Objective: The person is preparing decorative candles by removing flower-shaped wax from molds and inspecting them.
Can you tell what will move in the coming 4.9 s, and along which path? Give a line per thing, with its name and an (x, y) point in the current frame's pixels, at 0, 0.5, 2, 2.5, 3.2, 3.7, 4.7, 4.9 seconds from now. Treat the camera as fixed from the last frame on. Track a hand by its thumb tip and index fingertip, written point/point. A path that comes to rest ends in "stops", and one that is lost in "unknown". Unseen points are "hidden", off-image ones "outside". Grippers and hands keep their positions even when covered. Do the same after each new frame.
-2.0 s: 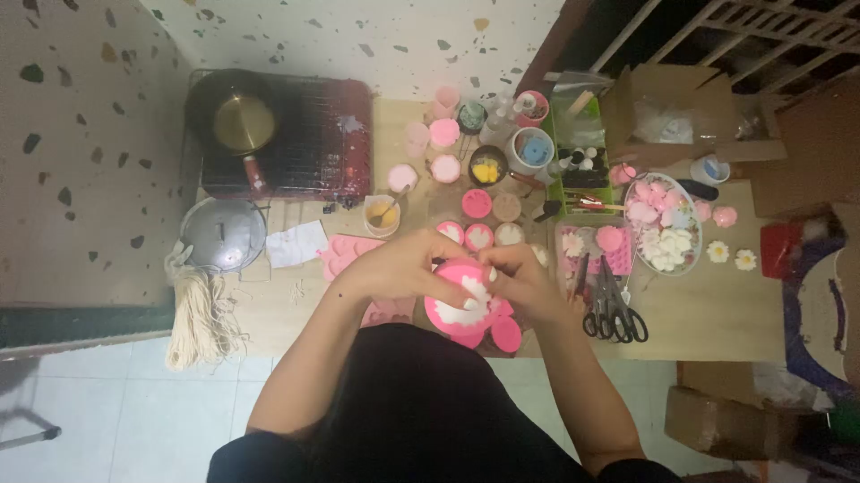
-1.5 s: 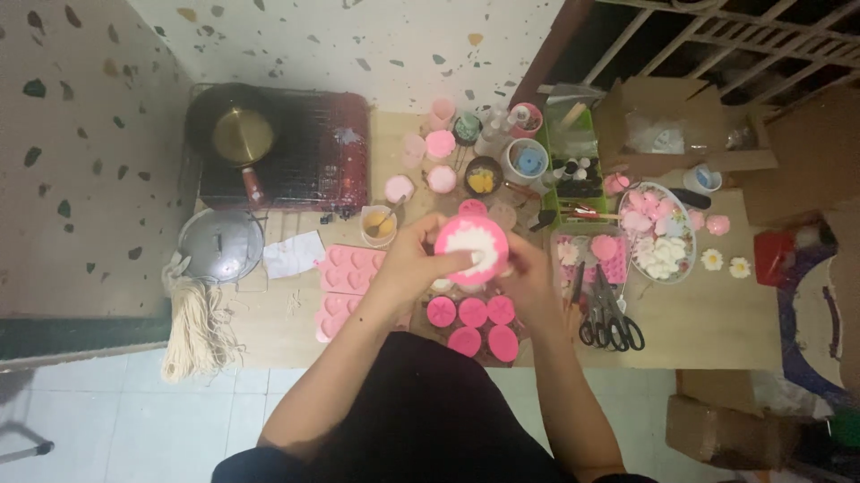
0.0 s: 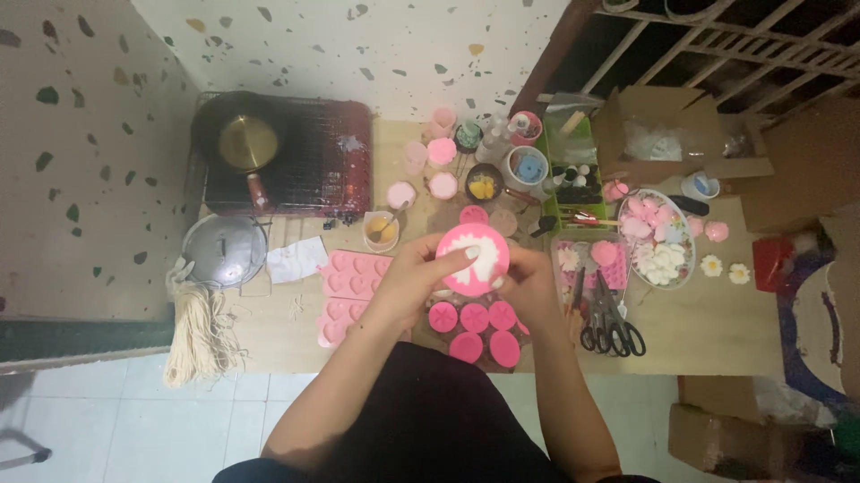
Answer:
round pink silicone flower mold: (472, 259) (466, 262) (482, 259) (475, 280) (638, 293) (694, 312) (619, 332) (614, 326)
white wax daisy: (473, 260) (467, 264) (479, 263) (475, 281) (640, 291) (702, 308) (709, 275) (704, 276)
left hand: (469, 255)/(477, 247) (465, 247)/(472, 248) (464, 242)/(477, 243) (459, 263)/(472, 264) (616, 269)/(623, 270) (664, 300)/(667, 299) (612, 324)/(605, 332) (607, 327)/(602, 326)
right hand: (484, 272)/(481, 256) (485, 279)/(476, 273) (462, 286)/(524, 242) (454, 302)/(514, 258) (629, 307)/(679, 273) (710, 315)/(746, 285) (693, 284)/(719, 269) (686, 279)/(724, 275)

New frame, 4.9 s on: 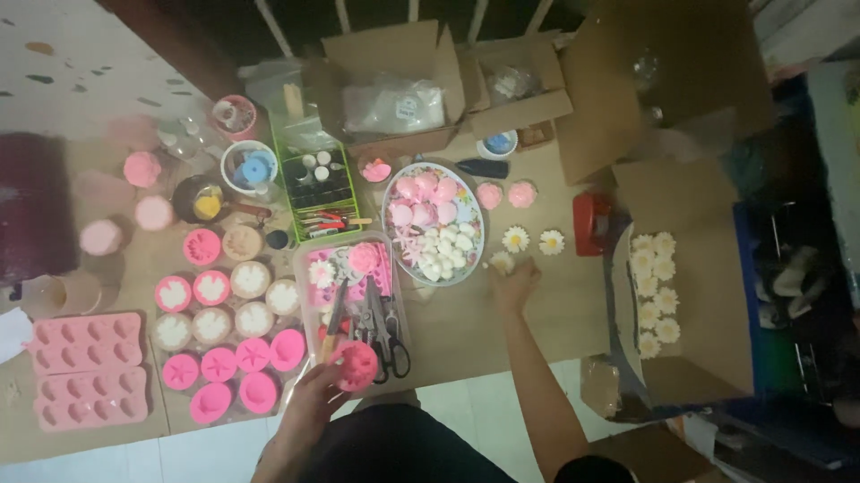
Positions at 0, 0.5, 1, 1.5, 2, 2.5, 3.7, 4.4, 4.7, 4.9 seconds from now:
round pink silicone flower mold: (353, 365) (207, 379) (65, 447) outside outside outside outside outside outside outside
white wax daisy: (503, 263) (475, 232) stops
short white candle wick: hidden hidden hidden hidden (10, 377) outside outside outside outside outside
left hand: (335, 371)/(342, 365) (181, 400)/(192, 393) (47, 460)/(59, 459) outside outside outside outside outside outside outside
right hand: (489, 267)/(530, 255) (519, 255)/(532, 256) (274, 275)/(275, 268) (9, 386)/outside (23, 380)/(12, 383) outside outside outside outside outside

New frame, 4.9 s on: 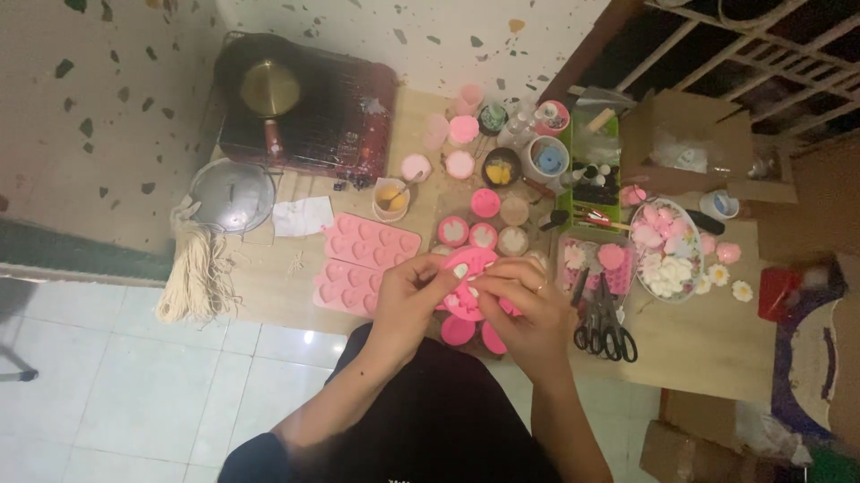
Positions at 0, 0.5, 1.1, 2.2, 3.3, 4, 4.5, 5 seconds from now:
round pink silicone flower mold: (470, 280) (470, 288) (471, 291) (457, 285) (414, 261) (473, 271) (518, 304) (518, 304)
long wooden skewer: hidden hidden hidden hidden hidden (586, 302) (674, 294) (668, 301)
short white candle wick: (477, 278) (489, 288) (486, 293) hidden hidden hidden hidden hidden
left hand: (456, 274)/(462, 276) (459, 276)/(470, 269) (466, 287)/(467, 271) (459, 282)/(456, 264) (412, 258)/(402, 243) (464, 260)/(465, 242) (521, 285)/(525, 271) (520, 288)/(524, 272)
right hand: (482, 290)/(480, 277) (499, 300)/(495, 290) (492, 302)/(496, 292) (533, 295)/(534, 276) (408, 316)/(411, 315) (572, 308)/(577, 300) (580, 303)/(596, 294) (571, 300)/(583, 295)

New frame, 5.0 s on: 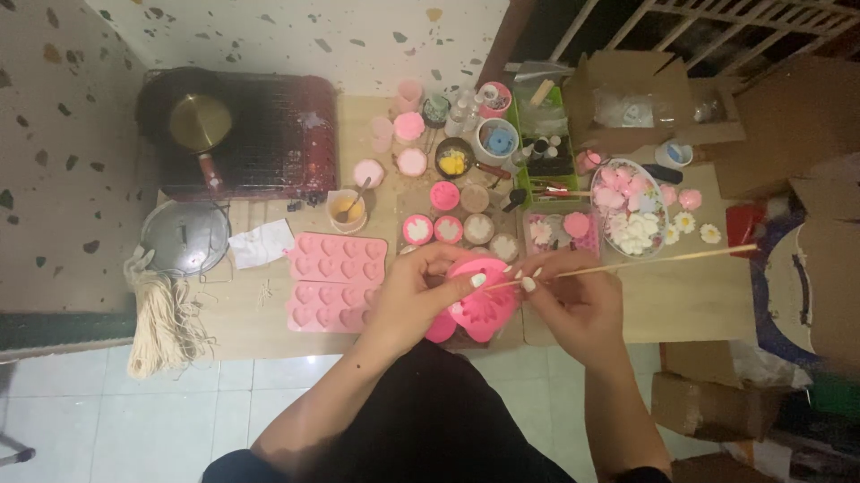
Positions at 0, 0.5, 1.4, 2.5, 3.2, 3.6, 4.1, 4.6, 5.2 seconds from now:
round pink silicone flower mold: (482, 294) (474, 271) (425, 224) (411, 193) stops
round pink silicone flower mold: (417, 228) (417, 228) hidden (421, 220) (465, 246) (452, 257) (457, 280) (505, 304) (578, 315)
white wax daisy: (417, 228) (417, 228) hidden (422, 220) (465, 246) (452, 258) (455, 284) (503, 307) (577, 317)
long wooden skewer: (621, 267) (615, 266) (452, 184) (507, 317) hidden hidden hidden hidden hidden
left hand: (476, 279)/(479, 262) (464, 260)/(464, 252) (415, 230)/(412, 227) (414, 225)/(408, 209) (462, 244)/(467, 236) (446, 250)/(458, 246) (457, 286)/(469, 272) (501, 305)/(517, 295) (575, 330)/(589, 309)
right hand: (529, 282)/(540, 275) (525, 271)/(536, 266) (440, 213)/(447, 205) (519, 312)/(529, 303) (477, 257)/(472, 256) (479, 276)/(461, 268) (471, 299)/(470, 274) (523, 323)/(514, 312) (587, 325)/(585, 324)

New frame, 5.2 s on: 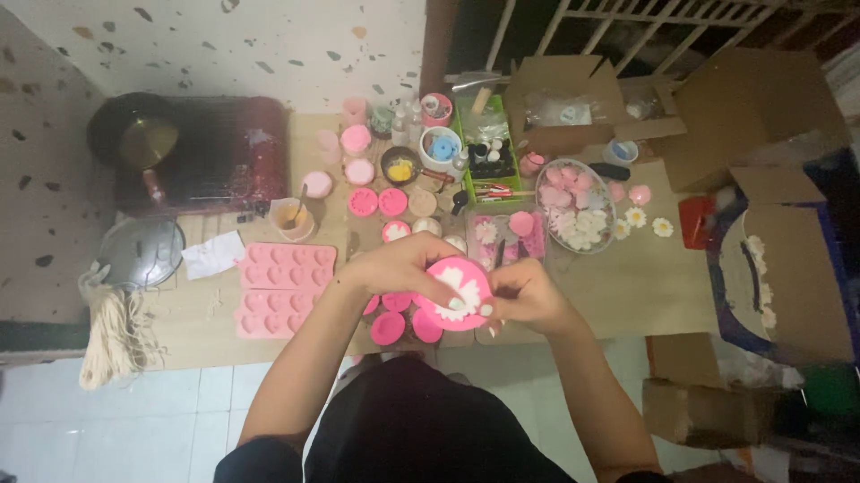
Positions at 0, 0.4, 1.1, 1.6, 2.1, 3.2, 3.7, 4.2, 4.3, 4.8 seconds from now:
round pink silicone flower mold: (457, 293) (439, 294) (437, 235) (433, 258) (434, 261) (455, 227) (489, 229) (494, 215) (494, 220) (502, 234)
white wax daisy: (457, 294) (439, 295) (439, 242) (431, 258) (433, 260) (456, 227) (488, 232) (495, 215) (496, 221) (501, 236)
left hand: (454, 307)/(474, 288) (434, 307)/(454, 289) (437, 238)/(440, 224) (423, 255)/(445, 244) (427, 258)/(439, 248) (452, 224)/(465, 215) (485, 215)/(496, 214) (495, 205)/(495, 203) (498, 208)/(499, 212) (504, 214)/(509, 219)
right hand: (482, 307)/(484, 307) (460, 315)/(461, 305) (453, 258)/(451, 252) (451, 281)/(450, 281) (452, 272)/(446, 266) (473, 261)/(466, 233) (511, 251)/(499, 239) (495, 240)/(495, 234) (501, 245)/(496, 238) (509, 264)/(503, 253)

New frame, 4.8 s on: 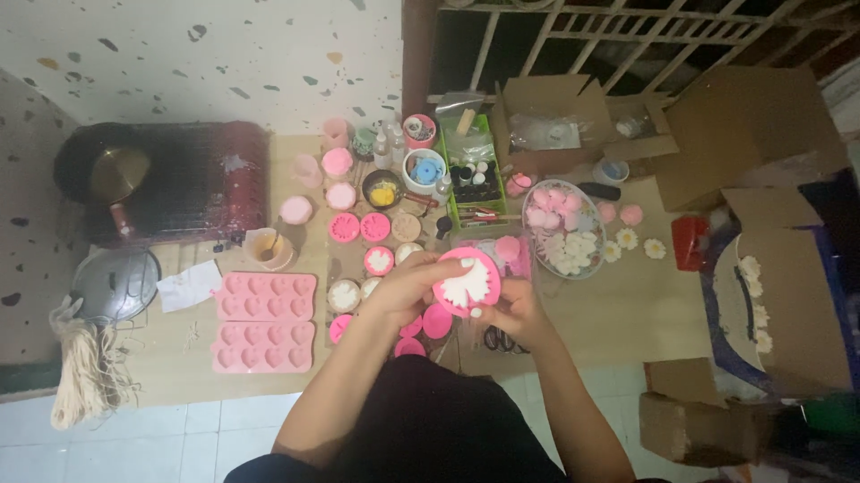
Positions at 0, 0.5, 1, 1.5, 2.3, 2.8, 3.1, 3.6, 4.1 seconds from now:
round pink silicone flower mold: (466, 282) (477, 268) (504, 286) (525, 294) (611, 310) (612, 311) (622, 297) (638, 284) (591, 281)
white wax daisy: (465, 284) (477, 271) (505, 287) (526, 296) (609, 306) (654, 287) (695, 269) (660, 291) (728, 248)
left hand: (463, 266)/(472, 267) (471, 256)/(481, 255) (481, 262)/(491, 273) (508, 277)/(515, 283) (572, 291)/(576, 293) (596, 303)/(596, 305) (603, 284)/(602, 293) (612, 271)/(611, 271) (566, 270)/(569, 272)
right hand: (476, 312)/(470, 299) (482, 306)/(513, 257) (486, 313)/(553, 247) (507, 315)/(549, 268) (630, 322)/(636, 298) (657, 298)/(641, 286) (719, 274)/(690, 259) (658, 278)/(646, 273) (747, 256)/(742, 242)

